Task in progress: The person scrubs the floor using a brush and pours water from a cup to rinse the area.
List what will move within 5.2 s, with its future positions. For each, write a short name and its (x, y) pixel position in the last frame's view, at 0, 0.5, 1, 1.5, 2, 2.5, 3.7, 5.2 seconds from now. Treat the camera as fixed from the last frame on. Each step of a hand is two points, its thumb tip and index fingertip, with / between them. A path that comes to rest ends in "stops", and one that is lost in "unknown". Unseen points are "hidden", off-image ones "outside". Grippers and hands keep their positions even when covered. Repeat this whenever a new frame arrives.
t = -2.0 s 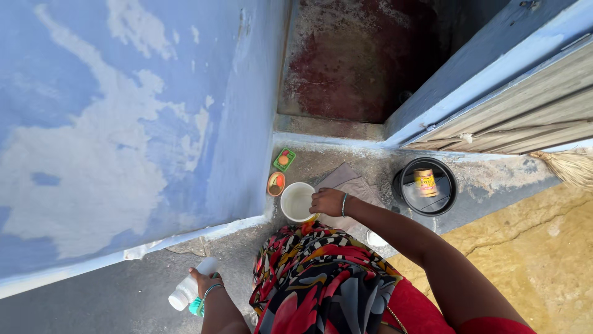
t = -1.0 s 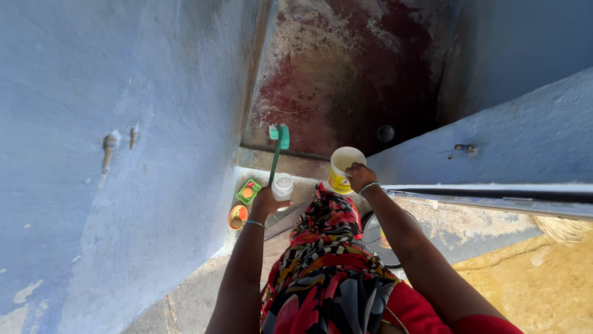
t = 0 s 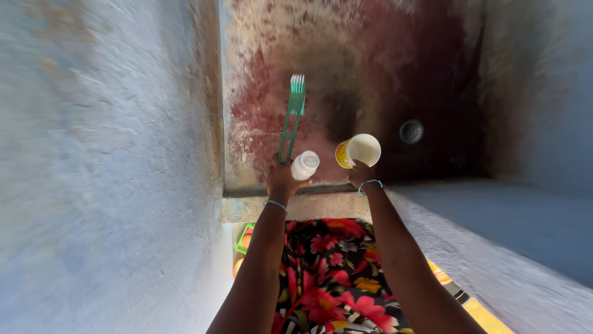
green long-handled scrub brush: (292, 121) (294, 135) (290, 143) stops
white and yellow plastic cup: (359, 152) (366, 187) (367, 245) (336, 272) outside outside outside hidden
white plastic powder bottle: (304, 166) (302, 186) (280, 239) (273, 286) outside (306, 333) outside outside
white bottle cap: (309, 161) (304, 183) (282, 237) (276, 285) outside (312, 332) outside outside
left hand: (309, 185)/(291, 164) (310, 202)/(296, 178) (294, 259)/(276, 226) (282, 308)/(273, 268) outside/(325, 325) outside/(305, 315) outside outside/(354, 331)
right hand: (346, 175)/(350, 155) (356, 220)/(360, 202) (353, 264)/(353, 242) (336, 271)/(329, 249) (356, 302)/(343, 283) (409, 333)/(407, 318) (397, 327)/(396, 319) outside

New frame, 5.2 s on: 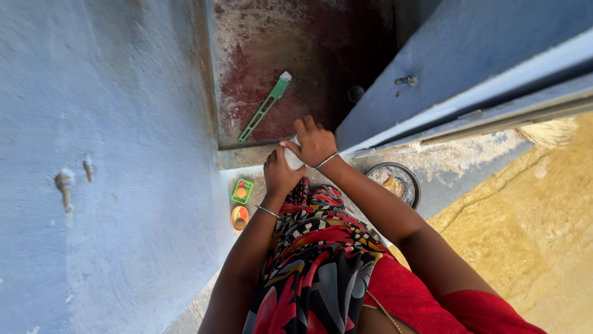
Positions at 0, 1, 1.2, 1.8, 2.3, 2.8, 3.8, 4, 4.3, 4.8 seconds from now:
white plastic powder bottle: (293, 156) (233, 32) (235, 37) (223, 8) outside outside (180, 69) (192, 56) (220, 43) (248, 40)
white bottle cap: (298, 141) (241, 3) (239, 8) (270, 24) (271, 15) (271, 14) outside outside outside (347, 45)
left hand: (304, 163)/(285, 143) (243, 54)/(227, 13) (243, 59)/(229, 18) (229, 23)/outside outside (229, 3)/outside (204, 78)/(169, 58) (216, 67)/(183, 43) (239, 57)/(215, 27) (262, 56)/(243, 25)
right hand: (281, 143)/(298, 126) (227, 18)/outside (234, 32)/outside (269, 43)/(268, 7) (268, 33)/outside (268, 32)/outside outside outside outside (340, 35)/(355, 38)

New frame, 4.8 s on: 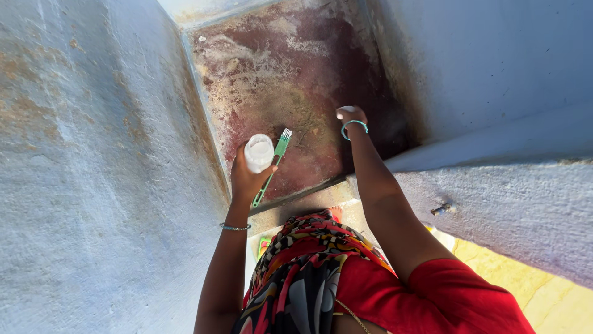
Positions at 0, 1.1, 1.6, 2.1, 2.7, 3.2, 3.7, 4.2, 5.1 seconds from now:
white plastic powder bottle: (258, 155) (257, 170) (266, 193) (273, 192) (272, 195) (273, 191) (254, 239) (273, 293) (287, 262)
white bottle cap: (346, 111) (252, 156) (248, 164) (248, 179) (248, 181) (249, 178) (247, 241) (270, 295) (281, 258)
left hand: (275, 167)/(250, 142) (272, 178)/(250, 153) (266, 206)/(276, 172) (269, 208)/(280, 173) (274, 214)/(278, 176) (283, 202)/(270, 176) (264, 243)/(232, 233) (281, 293)/(261, 291) (293, 268)/(286, 256)
right hand: (337, 105)/(352, 102) (263, 171)/(247, 146) (251, 178)/(228, 161) (265, 190)/(219, 161) (249, 200)/(212, 159) (241, 197)/(220, 159) (262, 253)/(245, 223) (280, 263)/(275, 257) (269, 182)/(272, 173)

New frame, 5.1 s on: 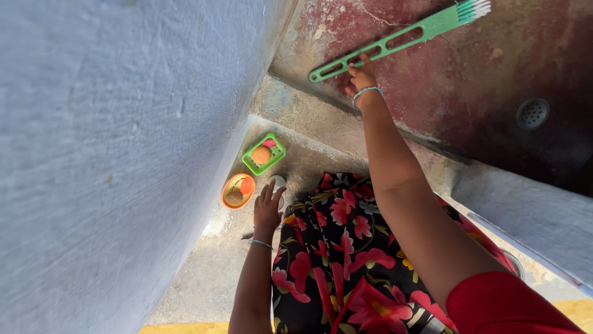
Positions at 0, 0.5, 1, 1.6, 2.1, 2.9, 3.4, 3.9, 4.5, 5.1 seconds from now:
green long-handled scrub brush: (398, 41) (429, 70) (498, 185) (580, 293) (523, 205) (491, 217) (487, 222) outside hidden hidden
white and yellow plastic cup: (511, 332) (511, 332) (511, 332) (511, 332) (499, 304) (445, 276) (469, 298) outside hidden hidden
white bottle cap: (276, 184) (276, 201) (276, 201) (276, 201) (276, 201) (276, 201) (276, 201) (276, 201) (276, 201) hidden
left hand: (280, 209)/(285, 186) (374, 121)/(352, 102) (443, 196)/(415, 199) (465, 283)/(443, 258) (450, 234)/(437, 209) (425, 237)/(416, 215) (426, 241)/(411, 218) (477, 300)/(477, 246) unknown
right hand: (351, 67)/(363, 58) (381, 102)/(396, 100) (427, 195)/(424, 185) (481, 312)/(495, 308) (473, 300)/(481, 296) (424, 266)/(425, 266) (453, 301)/(453, 298) outside outside unknown

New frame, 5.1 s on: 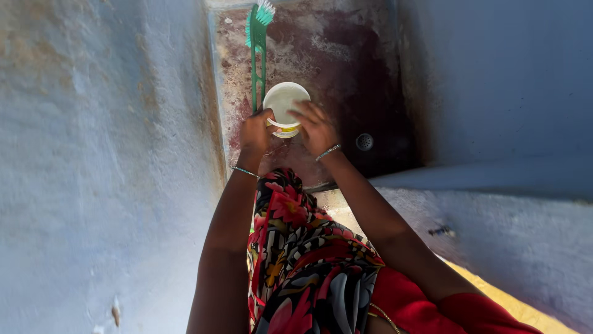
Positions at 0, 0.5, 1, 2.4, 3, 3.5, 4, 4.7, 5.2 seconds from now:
green long-handled scrub brush: (258, 65) (231, 33) (249, 24) (277, 45) (290, 93) (281, 76) (362, 70) (338, 51) (269, 88)
white and yellow plastic cup: (286, 109) (247, 67) (264, 48) (291, 72) (289, 70) (262, 68) (260, 31) (245, 51) (251, 47)
left hand: (279, 129)/(271, 118) (247, 97)/(240, 85) (264, 77)/(258, 68) (293, 80)/(287, 74) (286, 80)/(283, 73) (267, 68)/(262, 60) (261, 43)/(252, 38) (243, 58)/(234, 55) (250, 52)/(240, 48)
right hand: (300, 129)/(295, 113) (305, 131)/(313, 117) (303, 113)/(308, 106) (289, 97)/(284, 97) (291, 105)/(294, 102) (288, 99)/(296, 87) (349, 88)/(357, 90) (329, 76)/(332, 78) (287, 110)/(287, 108)

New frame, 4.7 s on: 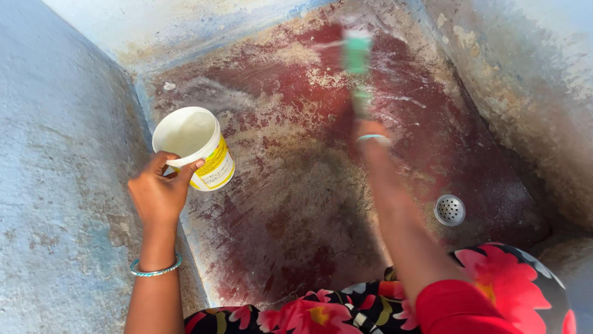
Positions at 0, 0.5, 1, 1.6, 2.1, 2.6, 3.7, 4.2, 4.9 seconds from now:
green long-handled scrub brush: (360, 88) (264, 178) (338, 164) (388, 139) (403, 117) (246, 187) (391, 88) (336, 82) (323, 57)
white and yellow plastic cup: (195, 148) (206, 131) (223, 136) (212, 149) (213, 153) (208, 140) (225, 181) (222, 116) (150, 197)
left hand: (199, 160)/(176, 159) (211, 141)/(187, 141) (230, 141)/(204, 138) (221, 153)/(195, 148) (222, 157)/(197, 153) (215, 149)/(191, 148) (231, 183)/(211, 169) (229, 128)/(208, 119) (158, 205)/(130, 207)
right hand: (357, 130)/(361, 131) (304, 205)/(302, 199) (340, 212)/(339, 210) (366, 183)/(368, 181) (381, 156)/(390, 156) (289, 203)/(289, 197) (374, 124)/(388, 115) (332, 121)/(339, 109) (308, 99)/(315, 96)

